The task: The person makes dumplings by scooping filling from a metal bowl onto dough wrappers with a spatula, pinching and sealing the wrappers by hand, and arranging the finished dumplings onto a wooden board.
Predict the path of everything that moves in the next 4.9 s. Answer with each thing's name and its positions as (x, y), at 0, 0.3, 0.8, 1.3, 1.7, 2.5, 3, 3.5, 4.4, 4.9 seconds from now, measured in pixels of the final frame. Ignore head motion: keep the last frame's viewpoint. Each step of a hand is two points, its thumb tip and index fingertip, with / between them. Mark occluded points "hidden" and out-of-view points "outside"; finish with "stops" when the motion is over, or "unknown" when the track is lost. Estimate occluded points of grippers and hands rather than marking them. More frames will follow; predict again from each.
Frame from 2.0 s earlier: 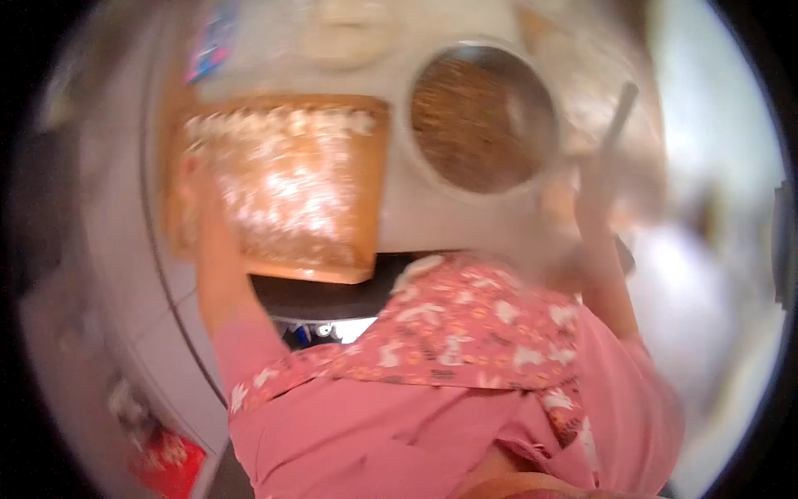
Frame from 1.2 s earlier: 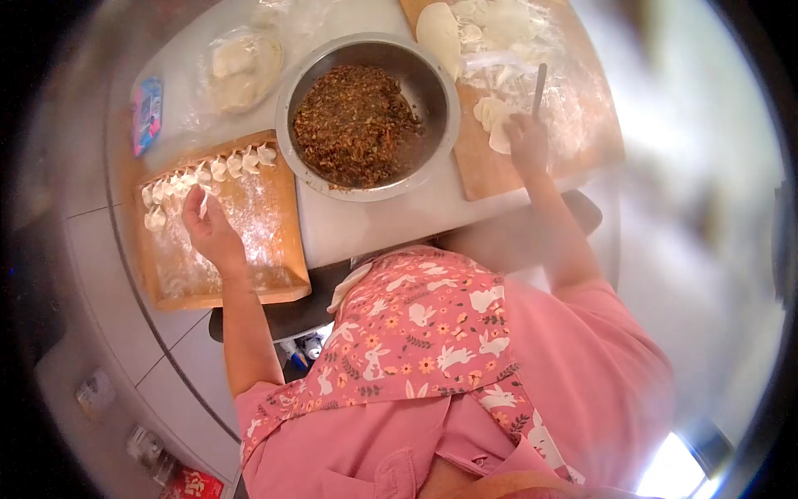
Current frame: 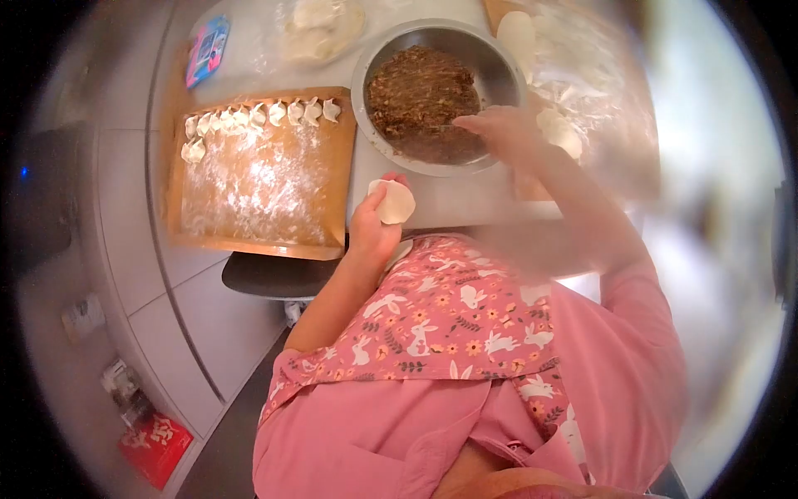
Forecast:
flat metal filling spatula: (439, 127) (449, 140) (438, 137) (412, 121) (412, 117) (441, 101) (447, 74) (428, 94) (402, 117) (369, 105)
dumpling dough wrapper: (393, 201) (384, 191) (356, 156) (394, 115) (383, 118) (379, 131) (433, 161) (461, 178) (441, 218) (253, 165)
left hand: (380, 187)/(391, 178) (372, 182)/(379, 171) (340, 153)/(347, 137) (366, 104)/(391, 94) (358, 106)/(380, 95) (332, 111)/(372, 106) (450, 159)/(459, 147) (432, 168)/(460, 164) (422, 175)/(460, 148) (413, 173)/(436, 154)
right hand: (487, 134)/(463, 122) (486, 144)/(469, 139) (470, 142)/(457, 142) (478, 164)/(448, 136) (474, 163)/(445, 134) (482, 174)/(454, 143) (447, 156)/(452, 146) (443, 186)/(439, 165) (442, 193)/(429, 208) (410, 162)/(411, 181)

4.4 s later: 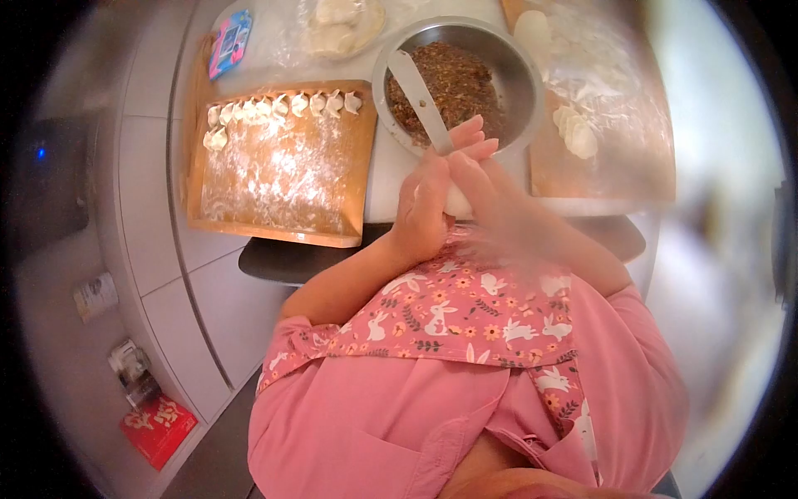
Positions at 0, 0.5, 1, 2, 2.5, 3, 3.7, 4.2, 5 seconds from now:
flat metal filling spatula: (420, 101) (389, 92) (470, 80) (625, 111) (618, 105) (533, 85) (469, 146) (455, 148) (447, 161)
dumpling dough wrapper: (456, 197) (277, 150) (218, 140) (225, 132) stops
dumpling dough wrapper: hidden hidden hidden (577, 138) (578, 142) (489, 164) (412, 170) (416, 162) (419, 163)
left hand: (438, 157)/(476, 134) (430, 156)/(452, 140) (230, 142)/(229, 142) (232, 127)/(223, 125) (275, 104)/(269, 95) (473, 132)/(500, 129) (400, 159)/(409, 152) (399, 148)/(412, 137) (440, 159)/(421, 147)
right hand: (458, 172)/(445, 190) (427, 146)/(428, 165) (476, 126)/(475, 126) (587, 133)/(588, 129) (590, 134)/(591, 130) (508, 147)/(502, 143) (510, 140)/(506, 131) (495, 162)/(484, 155) (486, 194)/(474, 165)

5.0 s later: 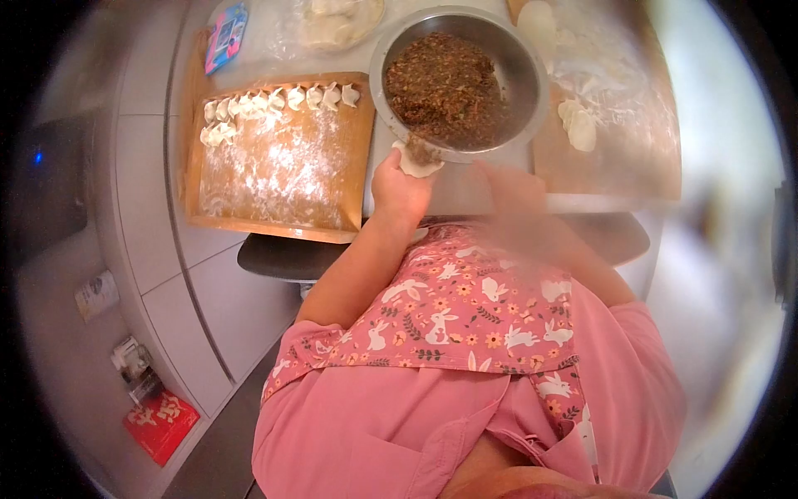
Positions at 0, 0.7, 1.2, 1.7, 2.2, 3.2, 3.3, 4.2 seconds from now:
flat metal filling spatula: (446, 156) (427, 158) (435, 162) (430, 166) (445, 126) (457, 98) (430, 110) (403, 109)
dumpling dough wrapper: (418, 158) (408, 154) (419, 160) (405, 164) (399, 163) (447, 177) (462, 183) (451, 209)
left hand: (440, 154)/(421, 142) (392, 144)/(409, 130) (397, 149)/(416, 134) (407, 156)/(410, 140) (366, 159)/(390, 143) (430, 170)/(453, 159) (440, 174)/(463, 166) (436, 170)/(472, 158)
right hand: (487, 190)/(475, 161) (479, 192)/(462, 170) (476, 227)/(475, 183) (484, 201)/(455, 175) (482, 185)/(451, 164) (459, 198)/(468, 167) (447, 209)/(445, 173) (458, 164)/(430, 182)

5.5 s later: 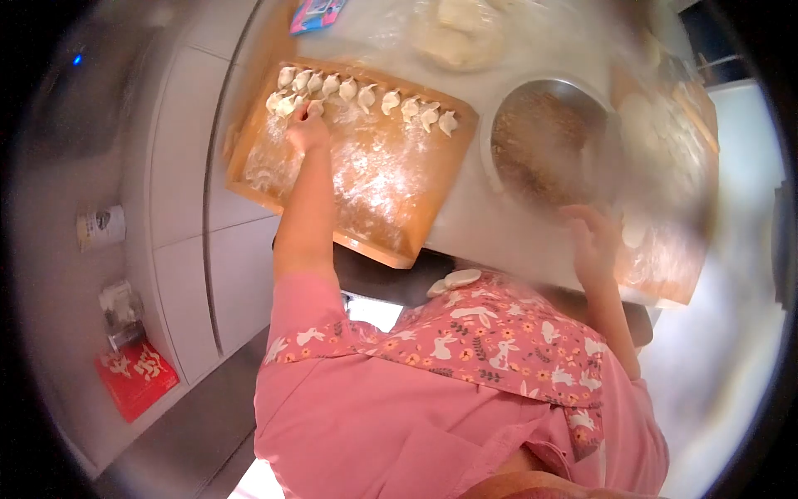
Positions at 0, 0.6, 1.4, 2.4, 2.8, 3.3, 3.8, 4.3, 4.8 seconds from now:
flat metal filling spatula: (589, 168) (676, 213) (677, 239) (677, 228) (678, 227) (684, 233) (552, 197) (556, 198) (551, 208)
dumpling dough wrapper: hidden (638, 225) (639, 228) (644, 227) (644, 227) (634, 247) (516, 261) (474, 275) (477, 224)
left hand: (314, 106)/(311, 104) (328, 122)/(315, 118) (443, 138)/(438, 120) (541, 198)/(546, 181) (637, 244)/(636, 242) (641, 241)/(643, 237) (502, 274)/(524, 252) (463, 268)/(486, 247) (468, 216)/(480, 200)
right hand: (572, 220)/(571, 214) (639, 228)/(643, 225) (650, 227)/(649, 226) (647, 229)/(645, 229) (651, 228)/(651, 228) (663, 270)/(673, 253) (595, 229)/(583, 205) (598, 217)/(583, 200) (580, 215)/(569, 208)

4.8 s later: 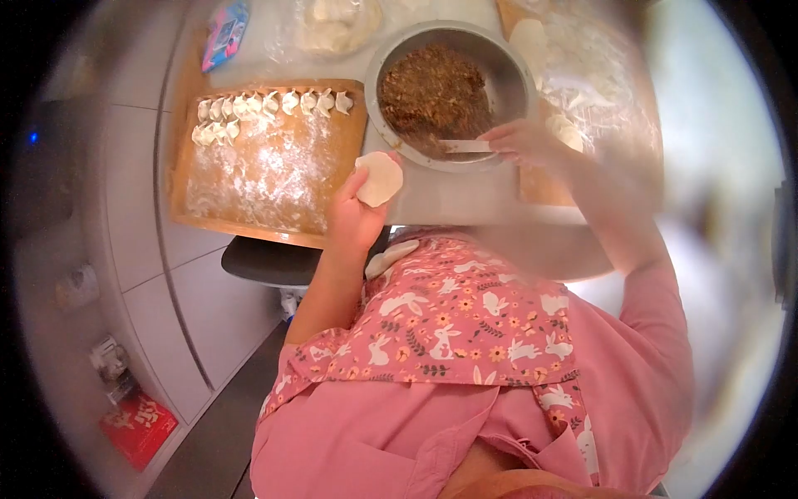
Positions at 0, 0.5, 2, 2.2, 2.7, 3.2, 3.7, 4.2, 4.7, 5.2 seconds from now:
flat metal filling spatula: (460, 146) (431, 120) (480, 70) (489, 69) (457, 73) (418, 104) (394, 97) (348, 111) (437, 29) (590, 62)
dumpling dough wrapper: (378, 178) (414, 117) (448, 128) (444, 138) (477, 153) (458, 181) (452, 182) (402, 162) (271, 130) (242, 132)
left hand: (363, 171)/(376, 155) (410, 107)/(420, 99) (465, 140)/(464, 122) (455, 140)/(461, 131) (455, 155)/(474, 151) (466, 158)/(484, 151) (440, 146)/(469, 136) (399, 162)/(401, 144) (268, 130)/(267, 128) (243, 131)/(240, 134)
right hand: (492, 142)/(481, 141) (486, 163)/(464, 136) (466, 138)/(473, 133) (465, 136)/(474, 133) (454, 160)/(461, 143) (473, 156)/(441, 168) (455, 146)/(442, 165) (381, 210)/(393, 143) (421, 141)/(437, 102) (556, 110)/(557, 106)

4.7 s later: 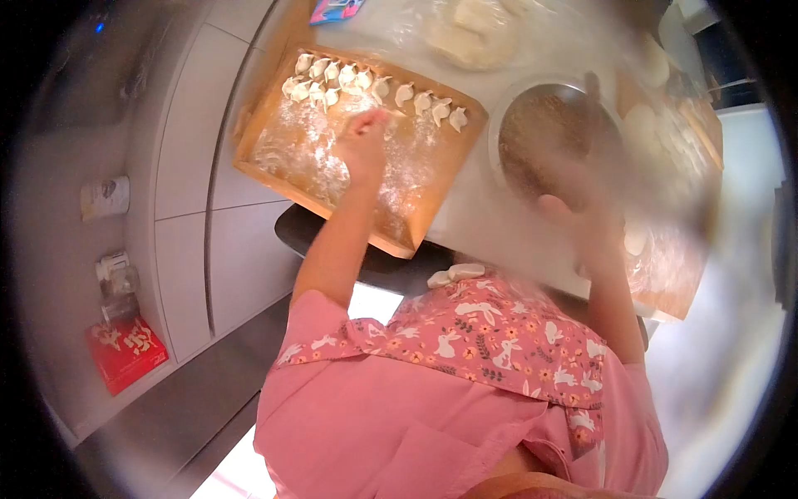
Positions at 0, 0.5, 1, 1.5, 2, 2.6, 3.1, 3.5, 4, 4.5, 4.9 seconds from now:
flat metal filling spatula: (594, 112) (682, 181) (665, 218) (668, 229) (590, 179) (531, 177) (543, 207) (527, 198) (519, 197) (511, 199) (511, 202)
dumpling dough wrapper: (385, 120) (336, 102) (337, 103) (344, 102) (352, 101) stops
dumpling dough wrapper: hidden hidden (635, 226) (634, 227) (569, 237) (478, 210) (497, 202) (496, 191) (494, 193) (499, 197) (491, 194)
left hand: (383, 118)/(382, 116) (338, 101)/(334, 102) (333, 104)/(325, 101) (409, 106)/(404, 95) (586, 226)/(589, 231) (472, 202)/(478, 193) (489, 184)/(498, 175) (490, 175)/(507, 170) (486, 176)/(502, 171) (488, 179)/(506, 173) (475, 174)/(499, 173)
right hand: (542, 204)/(567, 176) (641, 210)/(642, 205) (633, 232)/(637, 230) (646, 226)/(646, 230) (579, 233)/(580, 215) (567, 203)/(552, 181) (572, 233)/(561, 218) (555, 230)/(551, 211) (548, 246)/(538, 219) (532, 249)/(533, 218) (544, 253)/(533, 220)

